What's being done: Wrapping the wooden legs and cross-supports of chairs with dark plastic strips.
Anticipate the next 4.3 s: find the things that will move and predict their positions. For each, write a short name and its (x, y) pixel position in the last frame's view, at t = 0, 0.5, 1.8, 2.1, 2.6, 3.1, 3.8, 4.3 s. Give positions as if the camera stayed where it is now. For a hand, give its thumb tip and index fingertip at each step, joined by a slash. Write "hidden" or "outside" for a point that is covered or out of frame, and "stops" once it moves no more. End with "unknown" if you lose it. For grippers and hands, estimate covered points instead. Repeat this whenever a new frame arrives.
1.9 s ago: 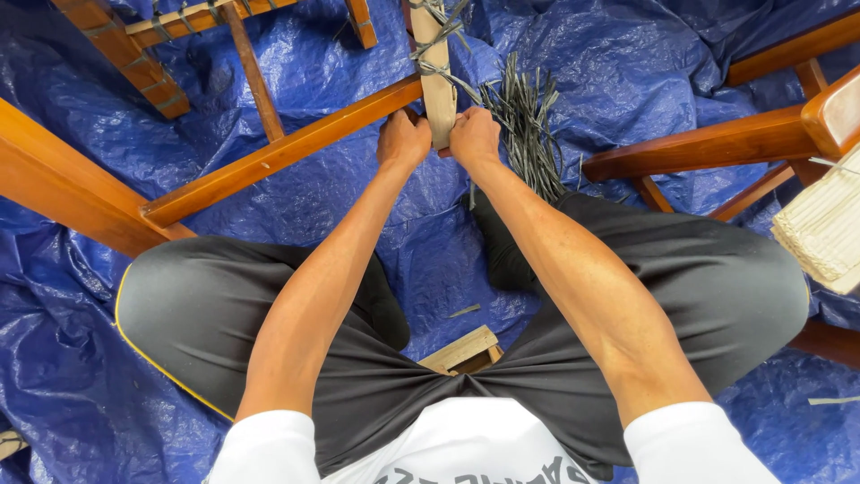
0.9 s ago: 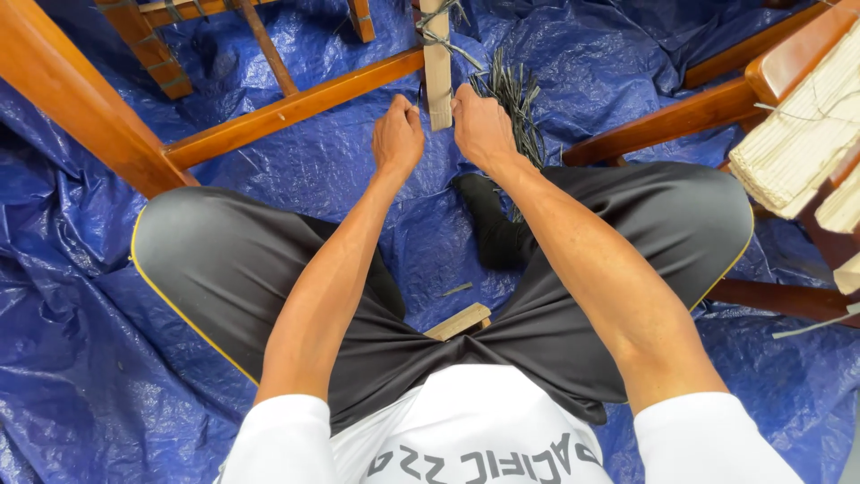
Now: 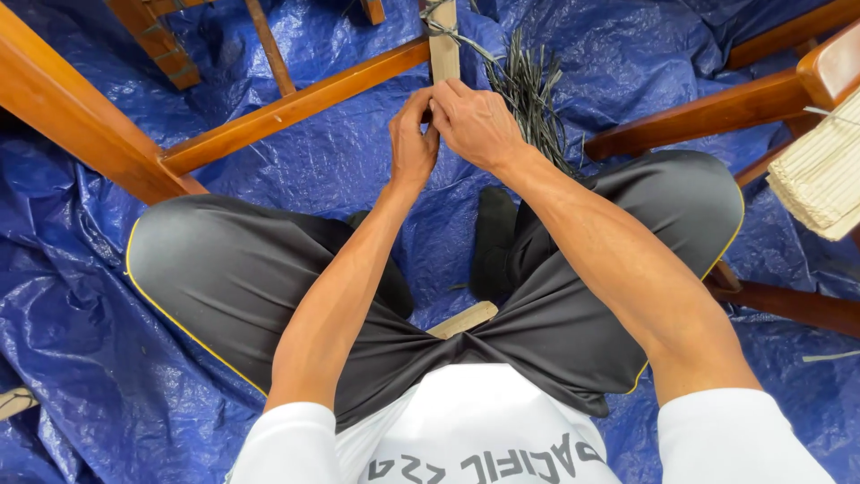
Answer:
dark plastic strip: (427, 117) (430, 110) (444, 95) (449, 91) (446, 97) (447, 96) (442, 85) (447, 84)
left hand: (438, 110)/(438, 90) (438, 106)/(436, 100) (433, 93)/(444, 89) (445, 102)/(443, 88) (434, 107)/(423, 112) (441, 96)/(434, 97) (424, 83)/(427, 92) (402, 71)/(402, 73)
right hand: (433, 107)/(439, 99) (458, 98)/(449, 87) (450, 93)/(454, 97) (452, 88)/(456, 96) (455, 86)/(455, 91) (460, 105)/(455, 95) (458, 91)/(466, 92) (476, 86)/(486, 91)

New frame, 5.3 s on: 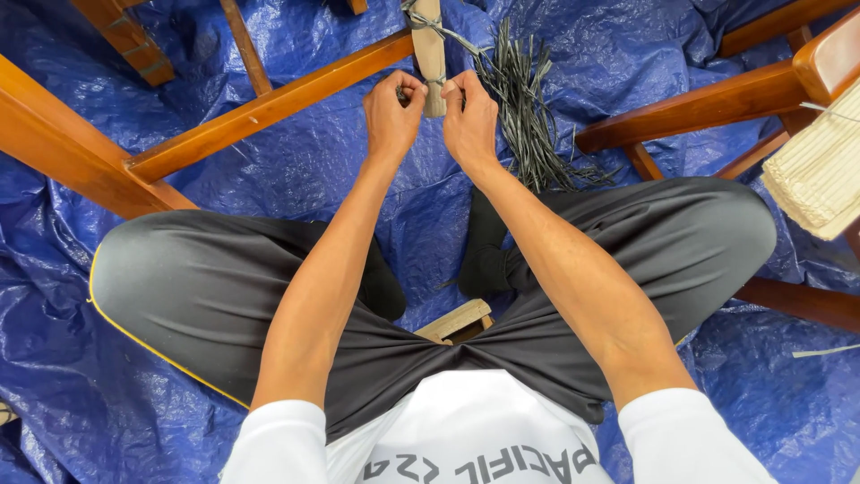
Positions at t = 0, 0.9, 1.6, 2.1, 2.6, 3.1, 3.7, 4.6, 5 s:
dark plastic strip: (434, 82) (436, 84) (431, 86) (430, 85) (422, 88) (424, 86) (432, 84) (454, 74) (454, 74)
left hand: (425, 86)/(418, 92) (431, 86)/(435, 93) (428, 92)/(431, 93) (426, 87)/(429, 93) (416, 84)/(422, 102) (414, 89)/(415, 87) (417, 90)/(411, 93) (664, 481)/(677, 424) (602, 447)/(584, 440)
right hand: (451, 82)/(449, 93) (455, 103)/(460, 105) (438, 90)/(444, 95) (435, 79)/(448, 81) (431, 91)/(430, 85) (425, 92)/(432, 92) (450, 75)/(456, 90) (524, 39)/(534, 30) unknown

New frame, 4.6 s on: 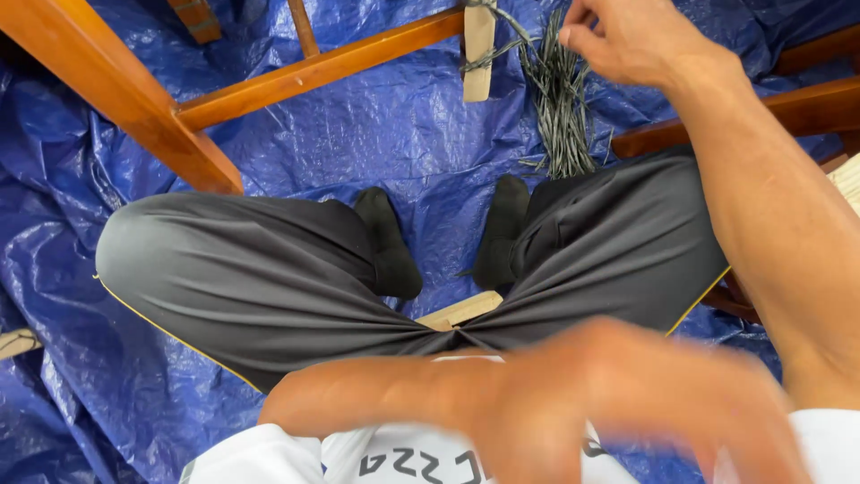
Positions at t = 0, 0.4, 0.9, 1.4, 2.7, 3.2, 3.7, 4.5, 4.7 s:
notched corrugated cardboard sleeve: hidden hidden outside outside (752, 357) (608, 307) (586, 275) (371, 113) (326, 60)
gray plastic strip with frayed end: hidden hidden outside outside (774, 306) (615, 302) (304, 80) (294, 237) (263, 222)
left hand: (682, 476)/(693, 428) (619, 438)/(598, 432) (435, 129)/(437, 144) (450, 135)/(451, 147) (755, 350)/(732, 253) (822, 285)/(795, 233) (70, 118)/(122, 149) (245, 201)/(251, 171) (235, 162)/(211, 146)

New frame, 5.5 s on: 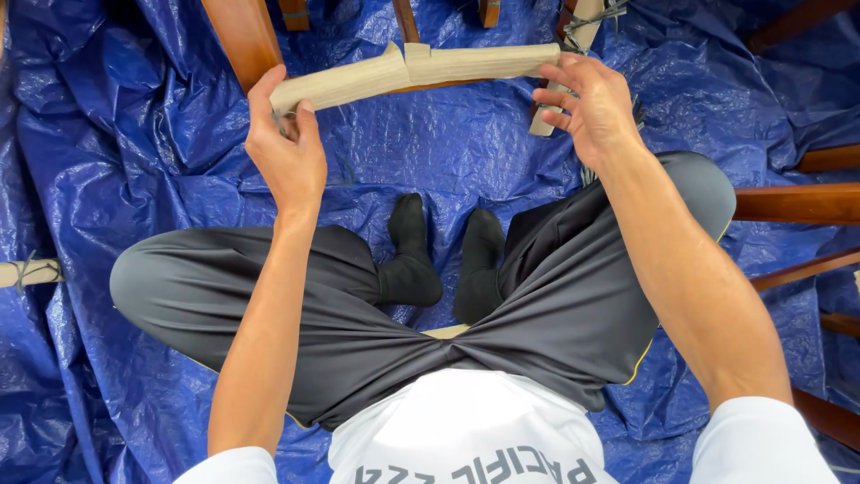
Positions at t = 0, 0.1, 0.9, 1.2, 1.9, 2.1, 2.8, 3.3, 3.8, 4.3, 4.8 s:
notched corrugated cardboard sleeve: (410, 67) (414, 66) (421, 66) (428, 69) (442, 49) (435, 49) (431, 61) (412, 49) (412, 49) (413, 59) (412, 64)
gray plastic strip with frayed end: (286, 125) (298, 126) (330, 117) (343, 106) (372, 81) (378, 76) (371, 70) (356, 10) (397, 58) (398, 114) (394, 106)
left hand: (305, 100)/(283, 69) (309, 102)/(284, 64) (321, 119)/(310, 67) (328, 98)/(341, 62) (381, 79)/(374, 55) (367, 81)/(367, 52) (366, 84)/(371, 68) outside/(391, 1) unknown
right hand: (571, 59)/(557, 55) (565, 64)/(559, 53) (524, 85)/(540, 50) (511, 91)/(525, 46) (512, 61)/(505, 29) (504, 50)/(502, 28) (484, 59)/(485, 43) (413, 41)/(392, 13) (427, 95)/(420, 121) (407, 146)/(395, 154) (391, 87)/(385, 93)

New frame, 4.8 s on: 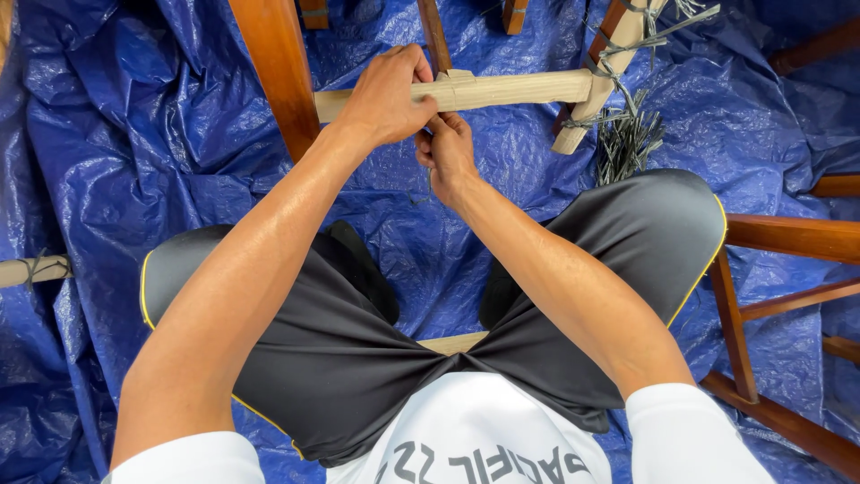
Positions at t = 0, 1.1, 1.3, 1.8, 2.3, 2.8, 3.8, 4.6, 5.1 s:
gray plastic strip with frayed end: (427, 128) (429, 126) (428, 127) (432, 70) (441, 61) (444, 68) (423, 91) stops
left hand: (426, 97)/(419, 80) (427, 75)/(416, 78) (429, 77)/(420, 76) (430, 71)/(421, 63) (432, 66)/(430, 58) (435, 77)/(428, 72) (424, 66)/(410, 55) (420, 68)/(404, 58) (420, 52)/(410, 39)
right hand: (426, 108)/(419, 114) (429, 100)/(425, 112) (429, 99)/(425, 113) (425, 93)/(418, 128) (447, 75)/(432, 81) (444, 37)/(441, 44) (427, 143)/(432, 115) (412, 126)/(416, 111) (430, 125)/(424, 141)

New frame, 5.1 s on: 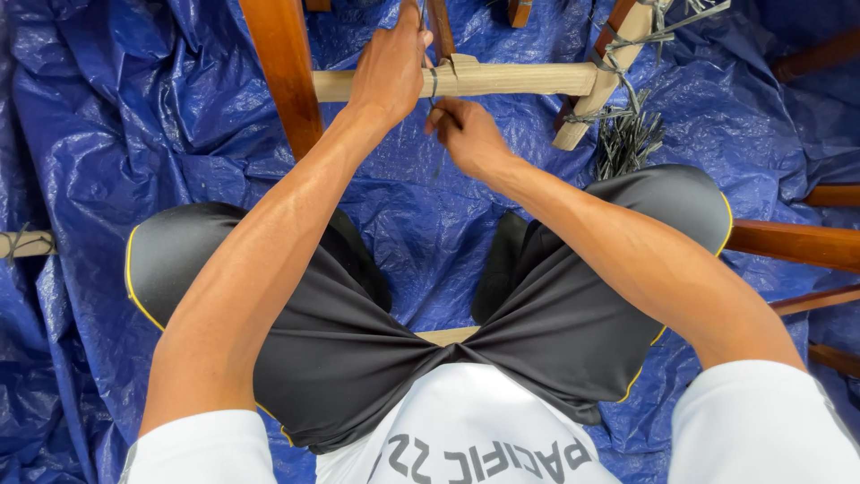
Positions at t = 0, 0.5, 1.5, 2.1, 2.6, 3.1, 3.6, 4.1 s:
gray plastic strip with frayed end: (433, 78) (443, 52) (438, 56) (435, 64) (434, 61) (439, 71) (440, 68) (436, 77)
left hand: (427, 39)/(418, 25) (445, 48)/(442, 47) (447, 19)/(442, 18) outside/(422, 12) outside/(408, 12) (433, 64)/(439, 36) (432, 55)/(431, 52) (416, 131)/(406, 132)
right hand: (436, 116)/(429, 132) (470, 16)/(467, 44) (441, 60)/(430, 57) (431, 53)/(429, 62) (441, 30)/(440, 53) (446, 60)/(447, 52) (453, 48)/(460, 38) (454, 25)/(464, 33)

